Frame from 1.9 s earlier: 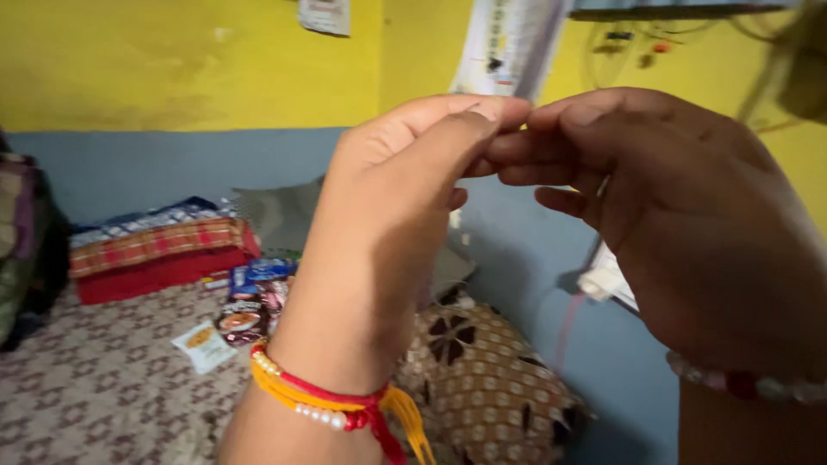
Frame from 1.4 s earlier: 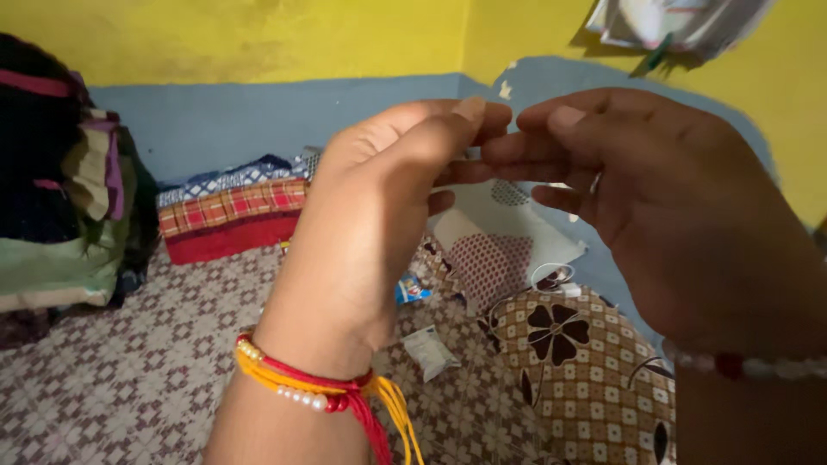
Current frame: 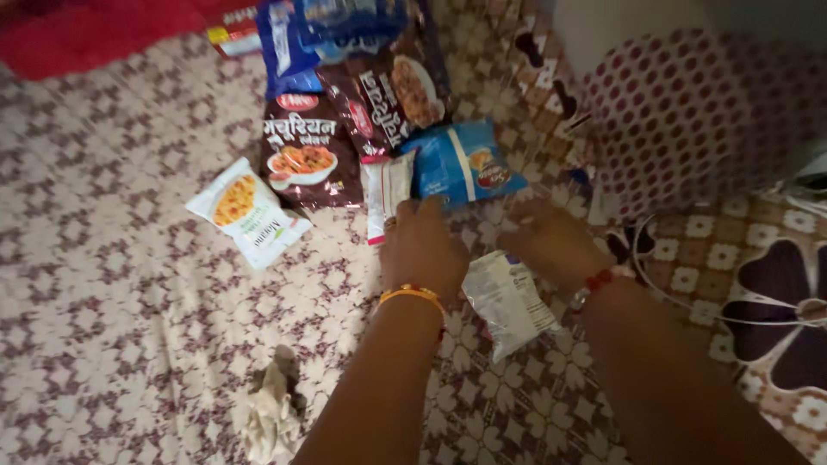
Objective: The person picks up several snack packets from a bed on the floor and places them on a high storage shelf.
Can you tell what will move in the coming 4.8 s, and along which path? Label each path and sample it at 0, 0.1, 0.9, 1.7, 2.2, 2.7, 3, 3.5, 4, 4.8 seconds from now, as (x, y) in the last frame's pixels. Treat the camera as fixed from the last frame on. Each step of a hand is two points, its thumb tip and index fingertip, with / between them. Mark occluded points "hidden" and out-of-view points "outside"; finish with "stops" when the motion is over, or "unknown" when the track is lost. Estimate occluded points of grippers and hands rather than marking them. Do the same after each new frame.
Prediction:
orange snack packet with white back: (509, 304) (509, 304) (492, 286) hidden hidden hidden hidden hidden hidden hidden
small maroon snack packet: (386, 194) (386, 194) (398, 196) (297, 150) hidden hidden hidden hidden hidden hidden
left hand: (453, 243)/(436, 206) (450, 250)/(426, 192) (425, 260)/(398, 207) (294, 150)/(203, 132) unknown
right hand: (504, 243)/(518, 221) (491, 270)/(512, 231) (482, 270)/(500, 222) (560, 158)/outside unknown

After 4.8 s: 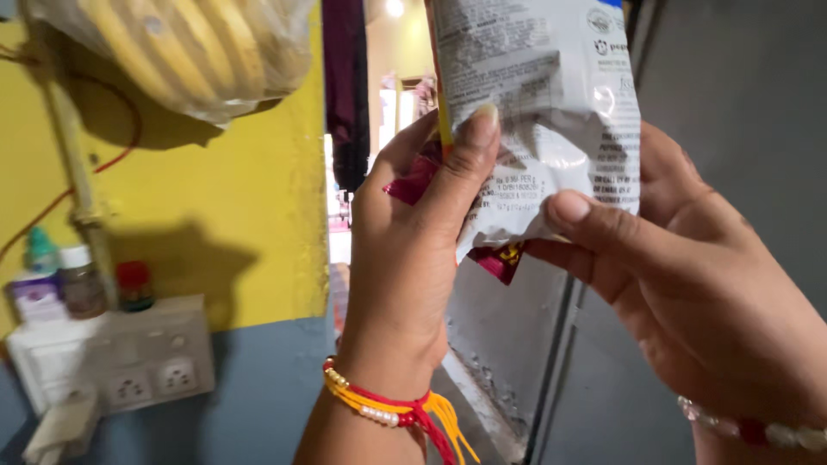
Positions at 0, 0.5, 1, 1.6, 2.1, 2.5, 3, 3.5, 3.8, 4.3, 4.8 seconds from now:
orange snack packet with white back: (540, 110) (735, 67) outside hidden hidden hidden hidden hidden hidden hidden hidden
small maroon snack packet: (420, 178) (597, 124) (746, 142) outside outside hidden hidden hidden hidden hidden hidden
left hand: (485, 121)/(491, 104) (768, 123)/(618, 28) outside/(805, 32) outside unknown
right hand: (575, 192)/(559, 121) (767, 112)/(727, 59) outside unknown

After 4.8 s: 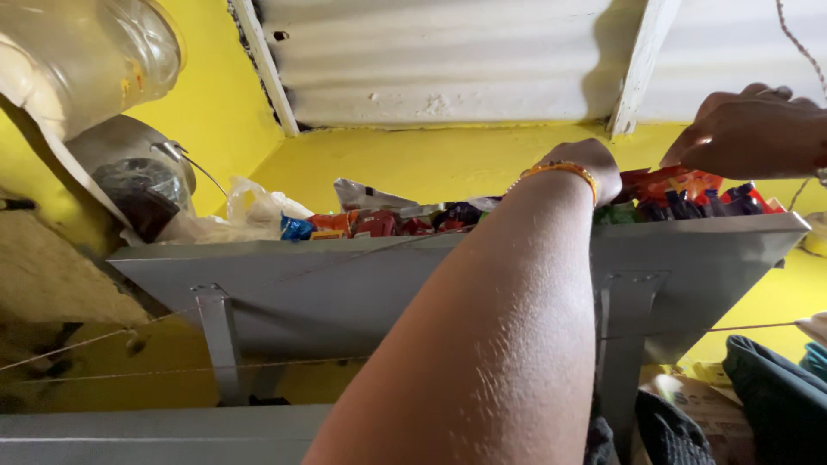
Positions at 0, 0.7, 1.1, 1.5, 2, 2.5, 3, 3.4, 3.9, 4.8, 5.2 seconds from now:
small maroon snack packet: (629, 181) (629, 175) (629, 171) (605, 174) (605, 174) (605, 174) (605, 174) hidden hidden hidden hidden
left hand: (599, 171)/(595, 170) (615, 168)/(598, 171) (621, 181)/(593, 178) (620, 173)/(585, 156) (557, 156)/(539, 128) (433, 124)/(425, 96) (56, 140)/(155, 91) unknown
right hand: (708, 171)/(688, 174) (681, 144)/(661, 148) (677, 167)/(647, 161) (717, 116)/(693, 118) (715, 113)/(705, 115) (582, 93)/(584, 98) (375, 195)/(391, 209) outside/(56, 450) unknown

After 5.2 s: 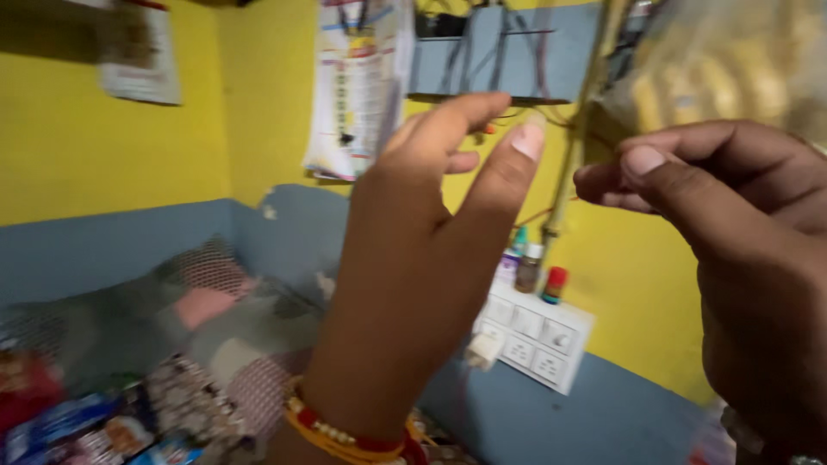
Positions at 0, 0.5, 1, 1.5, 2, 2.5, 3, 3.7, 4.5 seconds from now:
left hand: (534, 136)/(502, 98) (300, 210)/(288, 182) outside outside outside outside outside outside outside
right hand: (648, 158)/(639, 157) (418, 187)/(407, 193) (12, 198)/(22, 206) outside (20, 332)/(20, 339) (34, 458)/outside outside outside/(34, 440) (3, 347)/outside

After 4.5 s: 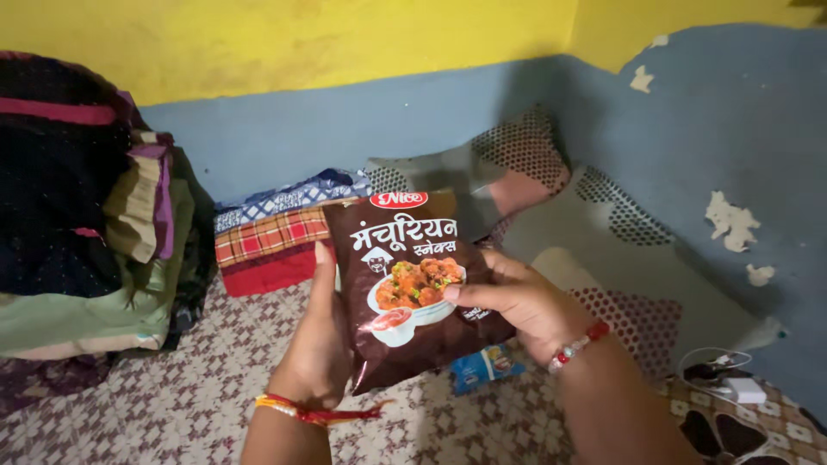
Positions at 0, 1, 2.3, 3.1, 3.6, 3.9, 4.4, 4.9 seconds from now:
brown Manchurian snack packet: (411, 287) (438, 246) hidden hidden hidden hidden hidden hidden
left hand: (327, 249)/(391, 252) (375, 203)/(434, 208) unknown
right hand: (450, 291)/(433, 265) (517, 386)/(494, 187) unknown

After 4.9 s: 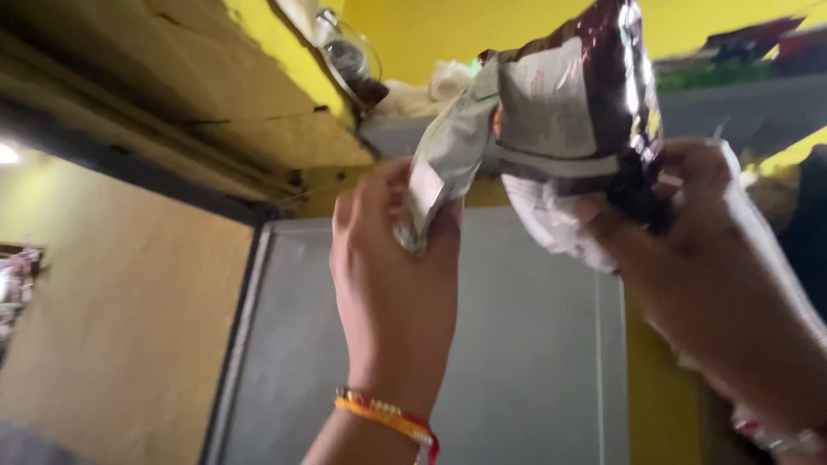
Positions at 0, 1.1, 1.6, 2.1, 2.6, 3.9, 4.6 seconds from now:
brown Manchurian snack packet: (575, 129) outside (646, 27) (652, 39) stops
white snack packet with yellow food picture: (448, 155) outside outside outside outside (532, 66) (536, 72)
left hand: (451, 207)/(411, 178) outside outside outside outside (541, 93)/(529, 65) (540, 94)/(526, 63)
right hand: (599, 215)/(650, 177) outside (700, 16)/outside (682, 8)/outside outside (528, 57)/(542, 50) (555, 56)/(551, 34)

